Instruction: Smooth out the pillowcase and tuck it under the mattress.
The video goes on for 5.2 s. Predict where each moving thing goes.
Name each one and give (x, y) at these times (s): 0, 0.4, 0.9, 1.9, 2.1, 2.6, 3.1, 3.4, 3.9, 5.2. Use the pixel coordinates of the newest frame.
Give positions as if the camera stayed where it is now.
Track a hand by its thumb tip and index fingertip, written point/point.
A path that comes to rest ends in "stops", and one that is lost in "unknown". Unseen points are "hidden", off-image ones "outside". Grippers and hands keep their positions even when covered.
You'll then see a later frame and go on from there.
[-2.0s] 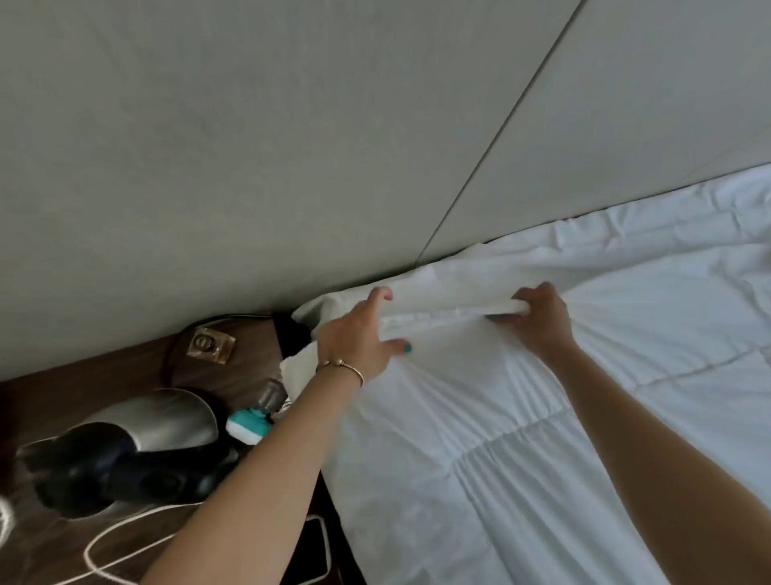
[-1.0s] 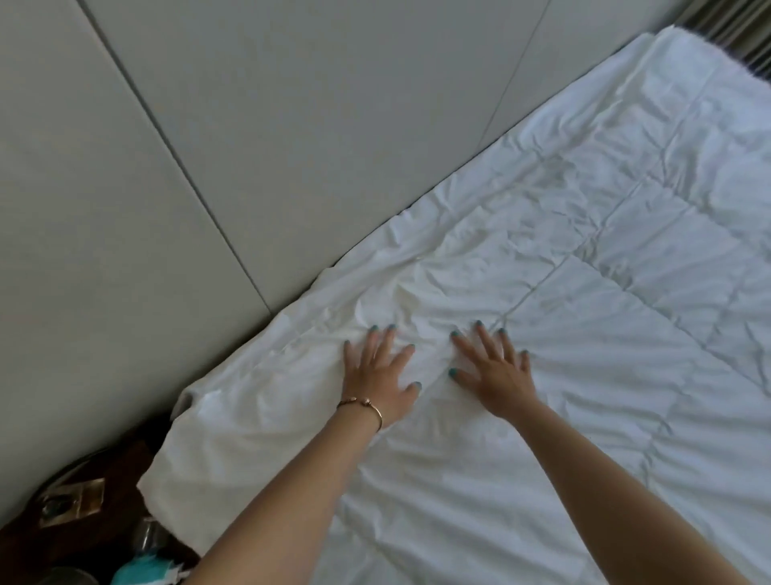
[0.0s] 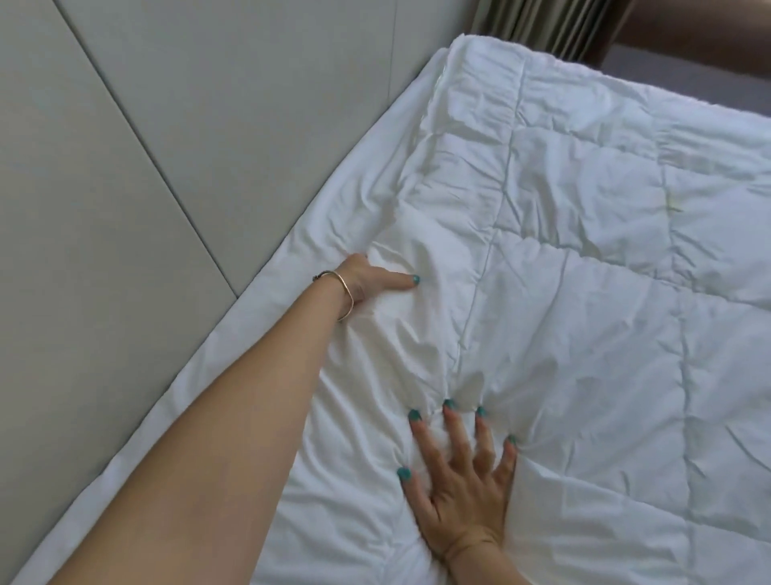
white quilted duvet: (566, 314) (548, 297) (548, 341) outside outside hidden hidden hidden hidden (599, 415)
left hand: (418, 279)/(369, 257) (316, 249)/(303, 221) (370, 337)/(356, 298) unknown
right hand: (406, 458)/(416, 413) (409, 452)/(420, 411) (412, 450)/(422, 398) unknown

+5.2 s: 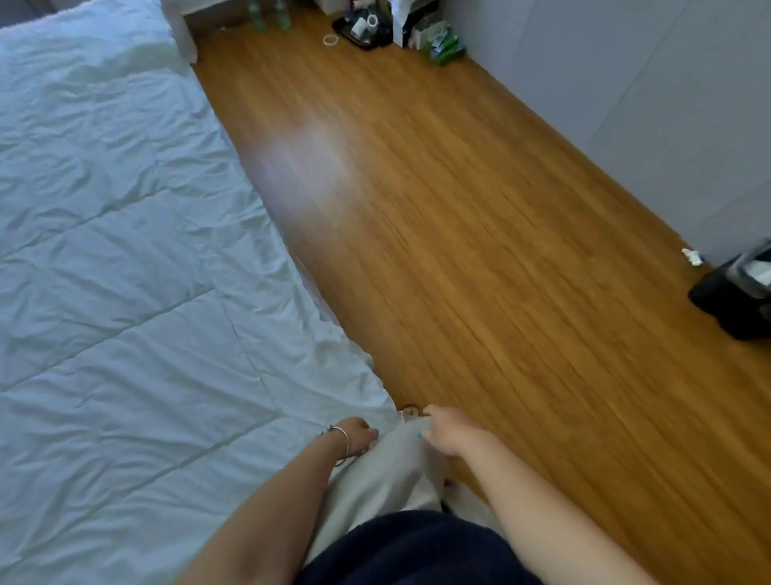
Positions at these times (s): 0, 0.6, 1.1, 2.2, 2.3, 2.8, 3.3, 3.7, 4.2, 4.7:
white quilted duvet: (139, 314) (139, 314) (139, 314) (106, 193) (97, 187) (47, 133) (51, 97) (44, 88) (61, 125) (48, 185)
left hand: (375, 431)/(370, 442) (412, 252)/(409, 260) (295, 181)/(292, 191) (248, 187)/(252, 188) (257, 181)/(261, 191) (191, 86)/(173, 93) (177, 80)/(159, 73) (184, 69)/(174, 82) (205, 116)/(206, 125) (229, 196)/(210, 205)
right hand: (423, 428)/(424, 409) (456, 259)/(461, 257) (363, 158)/(367, 154) (226, 139)/(230, 159) (230, 141)/(230, 156) (175, 53)/(149, 63) (160, 45)/(151, 63) (169, 51)/(157, 67) (183, 86)/(173, 104) (206, 151)/(191, 170)

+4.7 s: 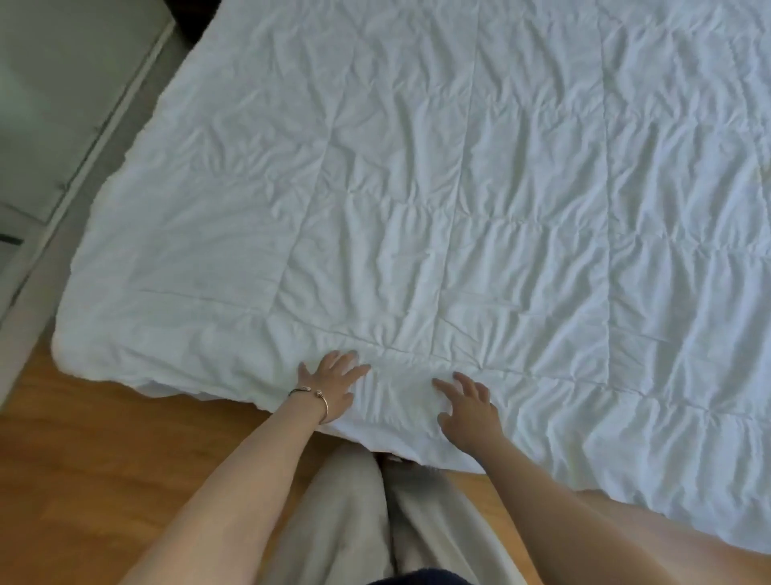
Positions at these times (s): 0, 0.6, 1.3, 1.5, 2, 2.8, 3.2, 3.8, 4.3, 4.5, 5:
white quilted duvet: (458, 217) (273, 211) (223, 220) (184, 217) (236, 194) (373, 208) (522, 245) (547, 248) stops
left hand: (349, 389)/(366, 362) (151, 317)/(156, 290) (94, 274)/(84, 235) (55, 278)/(57, 241) (106, 354)/(141, 326) (360, 424)/(373, 419) (540, 466)/(535, 463) (760, 461)/(761, 439) outside outside outside
right hand: (444, 410)/(437, 374) (203, 310)/(235, 280) (117, 323)/(143, 287) (100, 325)/(119, 284) (138, 365)/(152, 349) (429, 467)/(439, 428) (549, 498)/(540, 492) outside outside outside outside

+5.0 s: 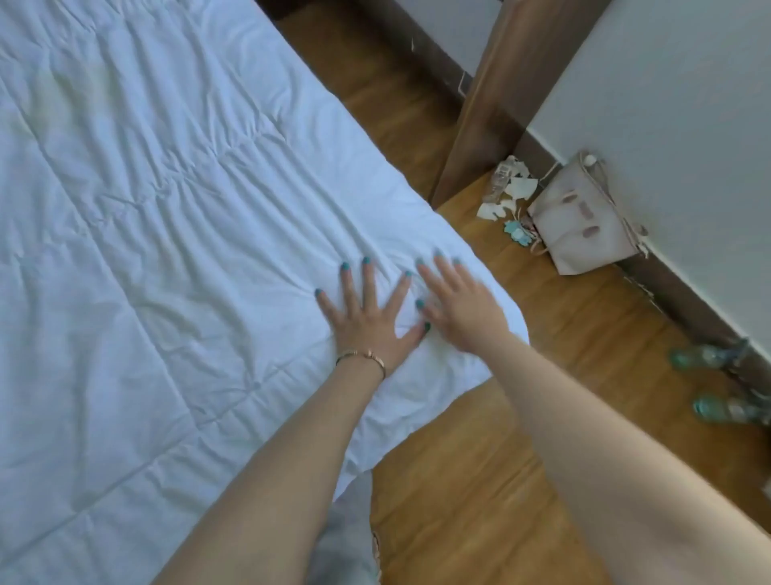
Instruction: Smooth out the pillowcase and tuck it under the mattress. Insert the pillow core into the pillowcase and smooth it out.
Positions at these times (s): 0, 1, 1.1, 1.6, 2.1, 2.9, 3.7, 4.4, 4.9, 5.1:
left hand: (425, 317)/(403, 270) (626, 300)/(585, 289) (636, 288)/(588, 275) (573, 201)/(552, 205) (455, 75)/(444, 85) outside outside outside outside outside
right hand: (417, 293)/(417, 263) (666, 300)/(648, 301) (672, 293)/(659, 294) (604, 190)/(594, 197) (454, 26)/(448, 48) outside outside outside outside outside

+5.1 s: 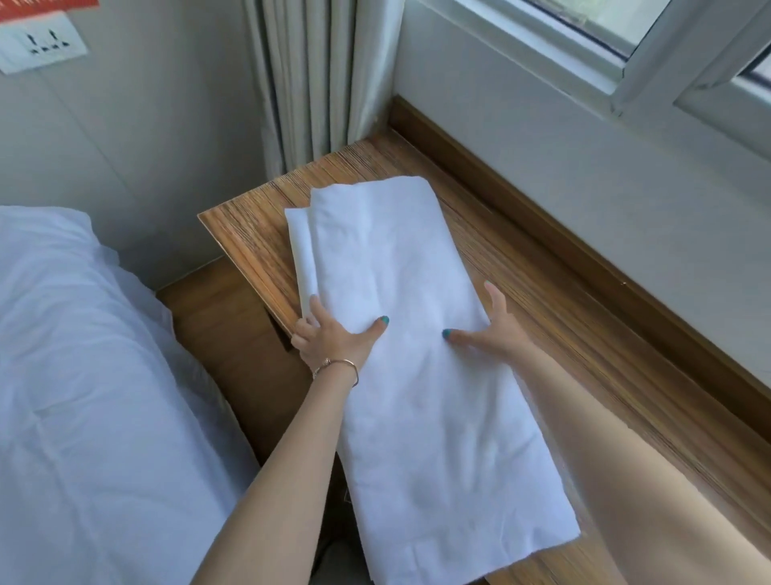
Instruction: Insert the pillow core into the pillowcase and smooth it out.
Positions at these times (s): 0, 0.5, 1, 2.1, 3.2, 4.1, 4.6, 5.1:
folded white linen cover: (416, 356) (415, 371) (499, 466) outside hidden hidden outside outside
left hand: (387, 319)/(319, 296) (383, 333)/(321, 284) (536, 509)/(529, 417) outside unknown
right hand: (444, 334)/(488, 284) (448, 340)/(489, 276) (605, 515)/(621, 441) outside unknown

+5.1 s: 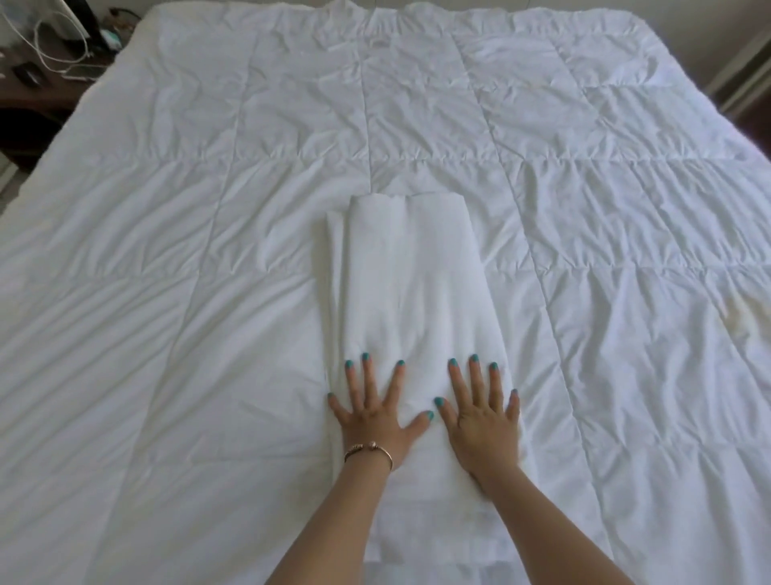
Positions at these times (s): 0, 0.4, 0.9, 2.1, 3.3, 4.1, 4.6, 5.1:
folded white linen cover: (419, 362) (425, 373) (420, 367) (533, 365) (490, 366) (512, 368) stops
left hand: (425, 409)/(397, 358) (416, 498)/(406, 454) (371, 456)/(336, 426) (666, 539)/(636, 485) (395, 457)/(342, 440) (425, 412)/(391, 385) (355, 435)/(332, 406) (394, 329)/(363, 296)
right hand: (445, 396)/(460, 358) (465, 521)/(471, 472) (457, 527)/(456, 461) (699, 514)/(693, 446) (416, 564)/(420, 473) (426, 545)/(453, 465) (453, 504)/(457, 439) (412, 431)/(455, 412)

